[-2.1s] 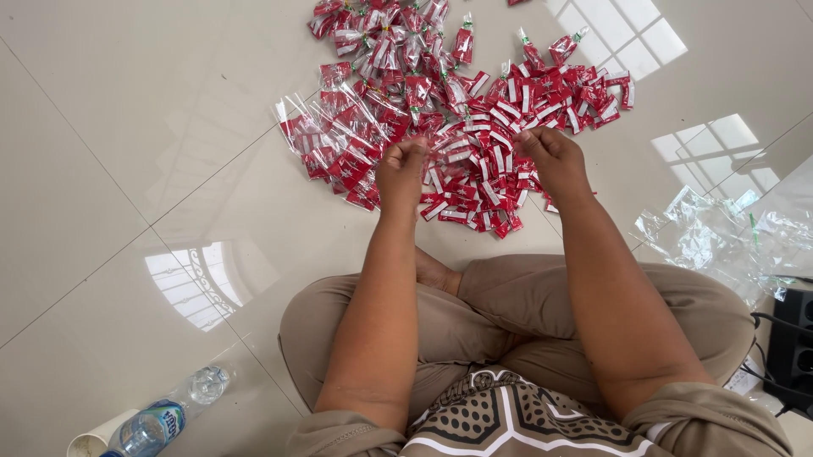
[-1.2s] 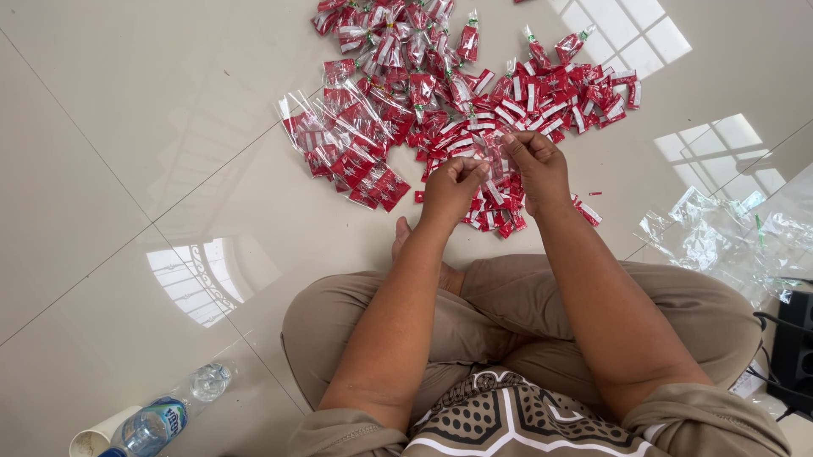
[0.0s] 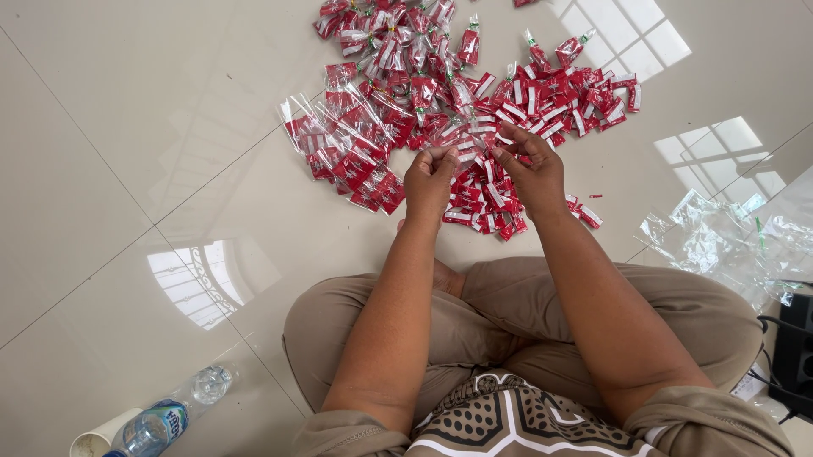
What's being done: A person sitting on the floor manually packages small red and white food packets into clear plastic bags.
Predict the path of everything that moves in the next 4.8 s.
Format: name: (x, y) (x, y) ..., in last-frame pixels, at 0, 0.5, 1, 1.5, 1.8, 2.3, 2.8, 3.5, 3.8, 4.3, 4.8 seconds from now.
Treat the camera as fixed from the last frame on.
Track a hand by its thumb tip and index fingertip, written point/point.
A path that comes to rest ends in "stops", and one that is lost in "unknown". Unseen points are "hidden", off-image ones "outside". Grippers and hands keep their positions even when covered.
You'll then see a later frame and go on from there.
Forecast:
clear plastic bag: (467, 141) (463, 140) (461, 142) (478, 152) (481, 149) (483, 167) (461, 159) (453, 157) stops
left hand: (452, 154)/(453, 150) (448, 154)/(448, 151) (448, 153)/(448, 150) (465, 156)/(466, 153) (462, 156)/(464, 152) (451, 140)/(472, 148) (433, 147)/(432, 141) (424, 148)/(421, 143) (420, 148)/(418, 144) (417, 149)/(416, 144) (423, 146)/(421, 140)
right hand: (493, 150)/(504, 127) (484, 159)/(489, 134) (485, 159)/(489, 138) (498, 147)/(508, 137) (506, 141)/(511, 128) (502, 157)/(502, 157) (520, 147)/(524, 142) (464, 176)/(472, 138) (464, 177)/(471, 139) (460, 180)/(463, 145) (480, 166)/(474, 155)

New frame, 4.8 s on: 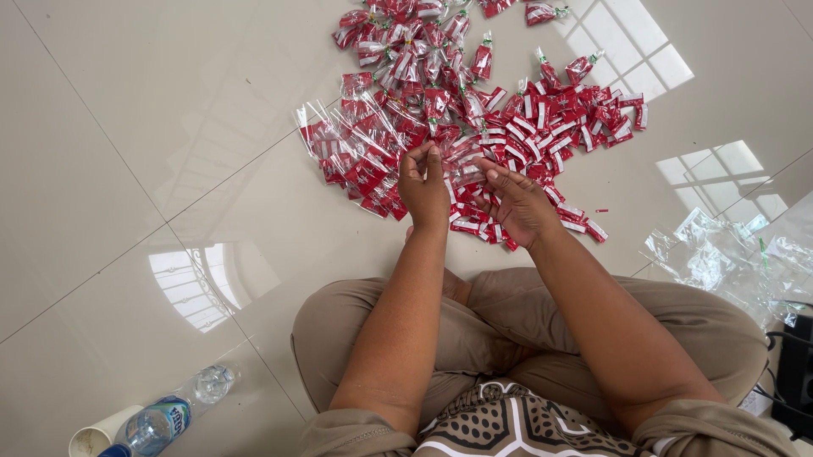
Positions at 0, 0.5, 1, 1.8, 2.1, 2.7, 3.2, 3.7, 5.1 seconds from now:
clear plastic bag: (464, 163) (479, 165) (480, 162) (484, 152) (487, 152) (483, 153) (457, 179) (439, 166) (443, 166)
red and white food packet: hidden hidden hidden hidden hidden hidden hidden (515, 186) (452, 172)
left hand: (434, 151)/(432, 144) (461, 152)/(462, 146) (468, 154)/(468, 147) (466, 161)/(471, 152) (464, 159)/(469, 162) (470, 162)/(469, 161) (438, 144)/(434, 134) (409, 136)/(411, 128) (409, 141)/(422, 129)
right hand: (490, 172)/(484, 161) (480, 181)/(489, 163) (479, 180)/(476, 167) (485, 168)/(477, 153) (482, 207)/(480, 165) (487, 173)/(489, 156) (456, 201)/(455, 189) (513, 193)/(514, 188) (480, 193)/(459, 186)

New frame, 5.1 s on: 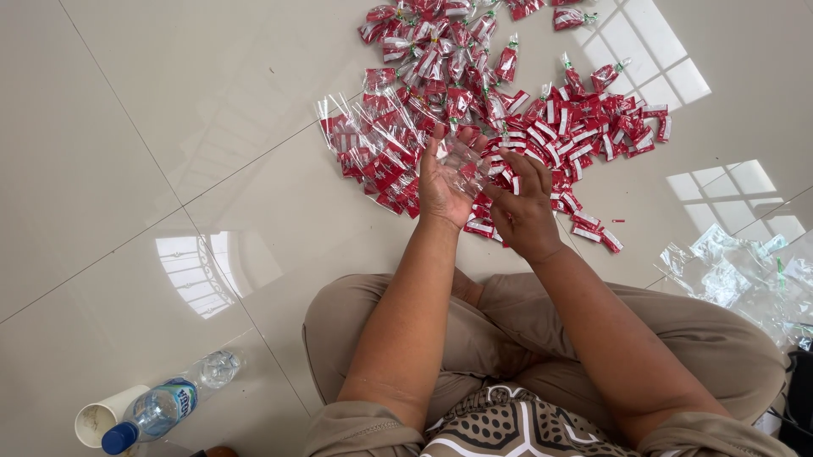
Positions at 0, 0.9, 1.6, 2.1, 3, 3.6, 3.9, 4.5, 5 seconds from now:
clear plastic bag: (460, 165) (473, 170) (475, 172) (480, 177) (460, 159) (444, 156) (460, 158) (466, 161) (479, 168)
red and white food packet: (469, 171) (470, 158) (467, 156) (465, 159) (449, 145) (432, 144) (444, 145) (452, 145) (459, 150)
red and white food packet: hidden hidden hidden hidden hidden (504, 165) (482, 174) (463, 172) (481, 157)
left hand: (427, 138)/(440, 127) (452, 147)/(465, 138) (458, 151)/(469, 145) (466, 159)/(473, 160) (438, 157)/(448, 148) (423, 151)/(432, 131) (435, 151)/(444, 133) (431, 144)/(458, 136) (462, 154)/(471, 155)
right hand: (496, 194)/(476, 186) (509, 193)/(480, 173) (507, 193)/(479, 174) (497, 199)/(471, 171) (518, 188)/(522, 170) (508, 166)/(514, 166) (493, 177)/(501, 175) (488, 200)/(473, 176) (491, 207)/(472, 170)

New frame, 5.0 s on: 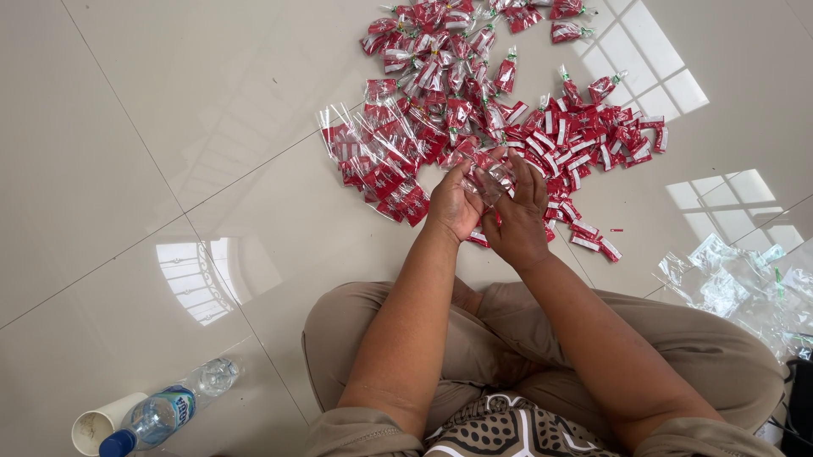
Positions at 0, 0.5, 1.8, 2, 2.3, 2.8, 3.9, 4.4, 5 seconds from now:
clear plastic bag: (481, 171) (484, 173) (454, 162) (458, 163) (460, 158) (448, 158) (467, 166) (482, 176) (482, 176)
red and white food packet: (462, 154) (468, 156) (440, 151) (443, 151) (445, 145) (433, 147) (450, 152) (467, 158) (468, 157)
red and white food packet: (484, 161) (481, 164) (450, 158) (454, 158) (455, 154) (442, 155) (459, 161) (472, 167) (474, 167)
red and white food packet: hidden hidden hidden hidden (540, 162) (493, 175) (464, 173) (482, 169) (484, 167)
left hand: (465, 158)/(473, 159) (452, 143)/(481, 144) (427, 148)/(441, 140) (431, 151)/(448, 142) (429, 147)/(447, 135) (417, 149)/(438, 138) (420, 146)/(456, 133) (442, 144)/(480, 136) (453, 149)/(479, 151)
right hand: (493, 211)/(474, 174) (499, 205)/(478, 181) (536, 184)/(535, 167) (523, 190)/(536, 168) (547, 172)/(545, 163) (506, 181)/(507, 177) (501, 202)/(472, 185) (501, 201)/(470, 182) (507, 201)/(473, 183)

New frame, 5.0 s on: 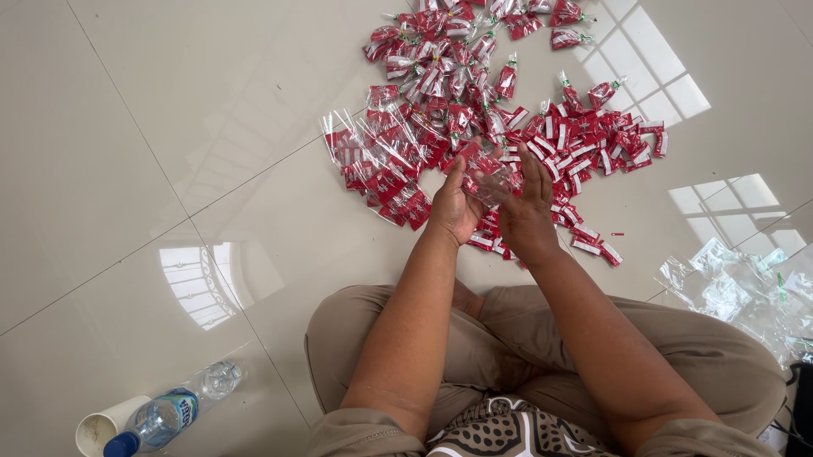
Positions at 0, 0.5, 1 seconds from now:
left hand: (456, 145)/(482, 147) (463, 156)/(478, 159) (477, 167)/(464, 153)
right hand: (510, 198)/(475, 180) (520, 197)/(488, 167) (513, 203)/(497, 171)

